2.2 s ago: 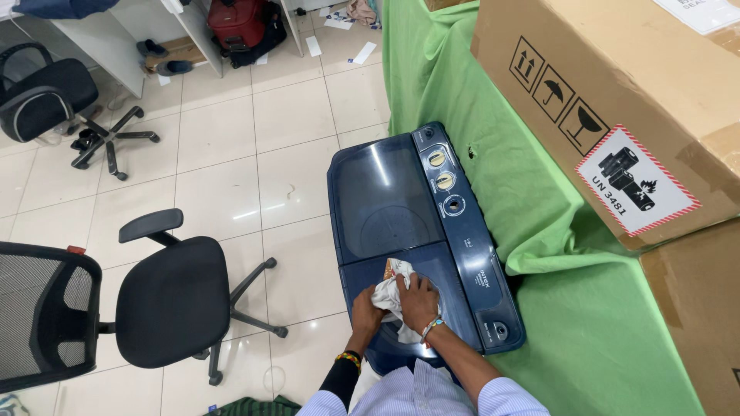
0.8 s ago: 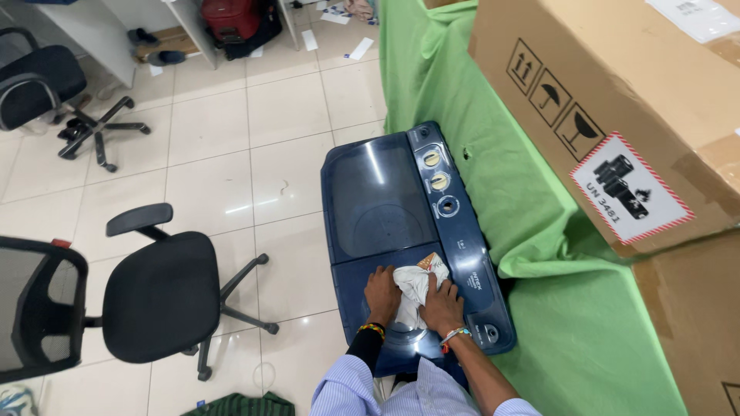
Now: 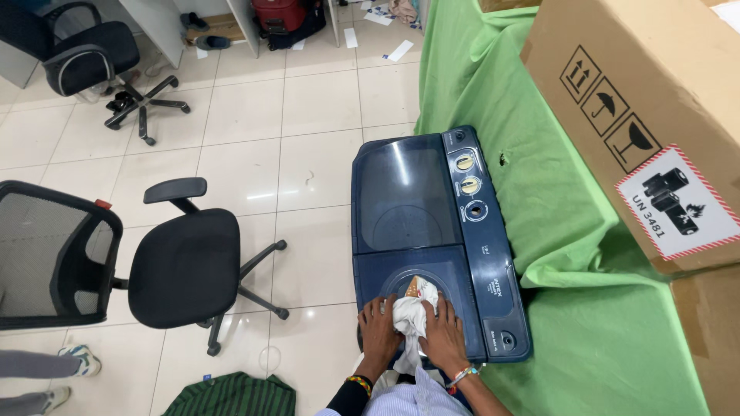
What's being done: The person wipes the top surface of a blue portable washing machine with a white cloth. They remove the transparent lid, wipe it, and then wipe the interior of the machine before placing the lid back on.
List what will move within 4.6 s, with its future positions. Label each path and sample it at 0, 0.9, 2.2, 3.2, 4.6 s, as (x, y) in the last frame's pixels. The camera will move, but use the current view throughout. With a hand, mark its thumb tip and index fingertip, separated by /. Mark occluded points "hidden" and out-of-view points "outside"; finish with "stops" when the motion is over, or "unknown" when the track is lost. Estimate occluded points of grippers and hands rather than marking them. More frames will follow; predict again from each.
white cloth: (412, 317) (441, 304) (420, 296) (445, 334) (447, 285)
left hand: (399, 335)/(393, 297) (417, 340)/(403, 303) (397, 304)/(388, 306) (431, 328)/(431, 311) (384, 309)/(388, 311)
right hand: (421, 340)/(426, 300) (437, 324)/(441, 287) (425, 291)/(440, 257) (442, 347)/(447, 310) (430, 298)/(443, 272)

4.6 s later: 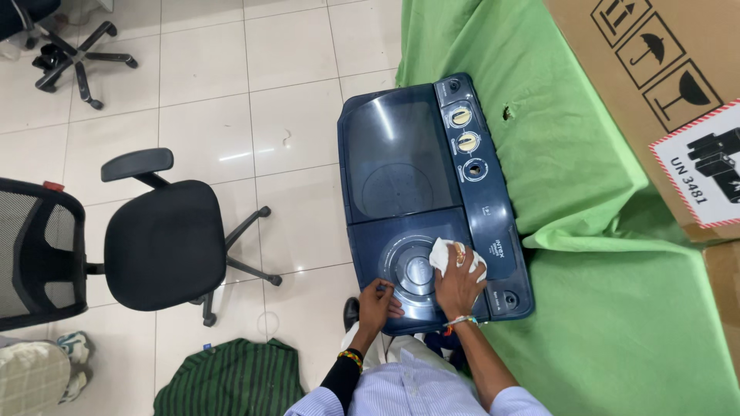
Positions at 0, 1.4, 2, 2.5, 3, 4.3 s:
white cloth: (456, 259) (432, 353) (408, 359) (400, 384) (434, 387) (389, 243)
transparent blue washer lid: (416, 268) (416, 268) (425, 281) (421, 290) (425, 282) (454, 287)
left hand: (391, 286)/(394, 287) (385, 248)/(376, 223) (377, 256)/(371, 230) (385, 261)/(386, 232) (401, 221)/(416, 199) (405, 261)/(410, 247)
right hand: (438, 273)/(450, 246) (453, 341)/(442, 340) (433, 355)/(429, 349) (408, 369)/(410, 368) (423, 365)/(468, 369) (378, 237)/(410, 228)

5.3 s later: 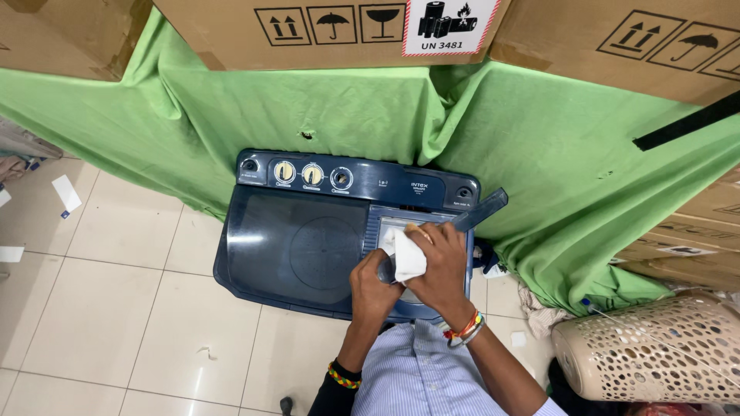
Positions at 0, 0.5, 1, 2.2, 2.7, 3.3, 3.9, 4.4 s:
white cloth: (406, 253) (495, 201) (401, 253) (422, 257) (361, 305) (489, 209) (401, 270) (516, 190)
transparent blue washer lid: (446, 230) (437, 242) (441, 233) (439, 243) (433, 250) (435, 246) (441, 232) (444, 234)
left hand: (406, 271)/(392, 257) (416, 273)/(394, 263) (399, 272)/(384, 255) (408, 279)/(375, 264) (407, 289)/(380, 270) (416, 278)/(385, 263) (409, 279)/(384, 258) (419, 279)/(389, 267)
right hand: (400, 266)/(406, 233) (487, 202)/(504, 175) (394, 267)/(403, 231) (417, 270)/(426, 234) (353, 322)/(354, 288) (484, 219)/(502, 186) (403, 283)/(403, 250) (509, 183)/(511, 183)

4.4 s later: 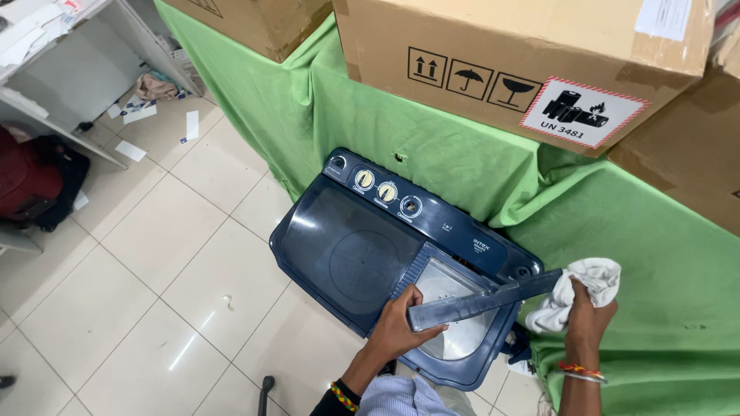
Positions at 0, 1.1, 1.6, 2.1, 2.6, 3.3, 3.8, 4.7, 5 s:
white cloth: (578, 290) (536, 276) (471, 328) (438, 326) (497, 257) (433, 332) (419, 335) (473, 297) (452, 316)
transparent blue washer lid: (486, 300) (453, 320) (475, 318) (461, 310) (461, 305) (456, 312) (452, 311) (459, 325) (468, 322)
left hand: (445, 331)/(421, 307) (420, 353)/(391, 336) (455, 359)/(415, 326) (407, 335)/(413, 348) (399, 330)/(404, 352) (389, 348)/(408, 355) (382, 337)/(409, 332) (390, 349)/(405, 360) (391, 345)/(406, 358)
right hand: (572, 279)/(575, 280) (527, 274)/(525, 266) (460, 333)/(458, 303) (438, 332)/(433, 306) (489, 257)/(497, 238) (446, 334)/(433, 302) (415, 349)/(417, 315) (454, 289)/(466, 272) (435, 321)/(445, 298)

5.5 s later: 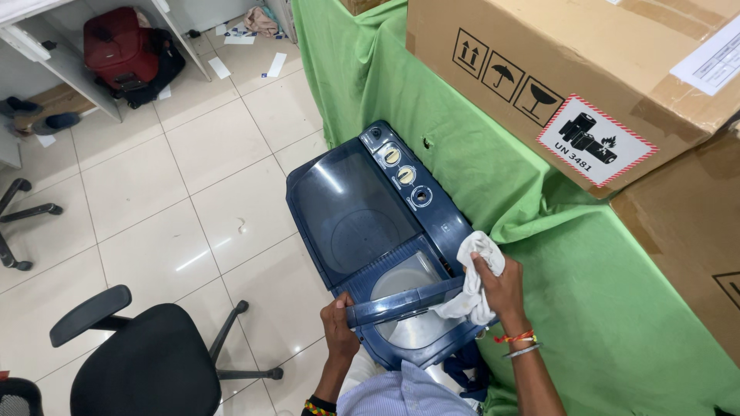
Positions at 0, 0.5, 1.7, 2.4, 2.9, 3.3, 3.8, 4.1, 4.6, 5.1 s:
white cloth: (474, 277) (422, 270) (359, 287) (464, 262) (486, 272) (508, 295) (468, 302) (433, 302) (384, 308) (426, 311)
transparent blue washer lid: (412, 302) (411, 301) (406, 293) (405, 292) (418, 286) (417, 306) (457, 312) (451, 309) (444, 312) (451, 314)
left hand: (336, 299)/(346, 319) (336, 296)/(346, 314) (334, 299)/(359, 288) (331, 297)/(347, 309) (346, 283)/(342, 304) (322, 292)/(334, 310) (346, 311)/(357, 311) (343, 304)/(359, 306) (368, 296)/(368, 310) (376, 297)/(370, 319)
right hand: (473, 254)/(471, 259) (410, 285)/(425, 259) (355, 294)/(366, 273) (461, 240)/(462, 242) (503, 248)/(492, 245) (520, 273)/(512, 275) (456, 286)/(469, 279) (417, 288)/(439, 275) (376, 309)/(392, 286) (412, 298)/(430, 283)

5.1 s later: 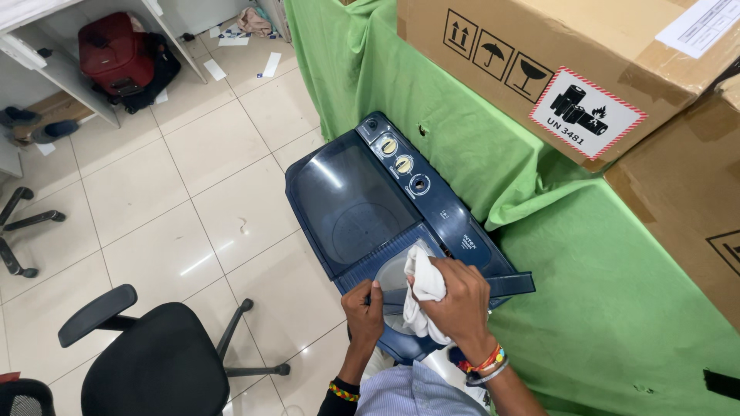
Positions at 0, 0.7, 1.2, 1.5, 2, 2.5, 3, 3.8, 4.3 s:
white cloth: (423, 289) (388, 301) (474, 275) (421, 274) (456, 280) (501, 298) (486, 312) (465, 267) (457, 265)
transparent blue washer lid: (449, 292) (433, 299) (423, 296) (424, 291) (424, 292) (428, 294) (417, 292) (433, 288) (435, 285)
left hand: (375, 280)/(370, 303) (352, 290)/(353, 311) (352, 281)/(361, 294) (394, 278)/(387, 287) (388, 274)/(384, 291) (411, 281)/(399, 286) (415, 279)/(393, 280) (432, 260)/(421, 277) (427, 257)/(419, 275)
right hand: (409, 277)/(427, 262) (382, 304)/(392, 274) (465, 270)/(484, 256) (416, 285)/(430, 257) (448, 281)/(464, 260) (508, 266)/(500, 266) (495, 283)/(486, 284) (456, 270)/(476, 246) (442, 252)/(459, 238)

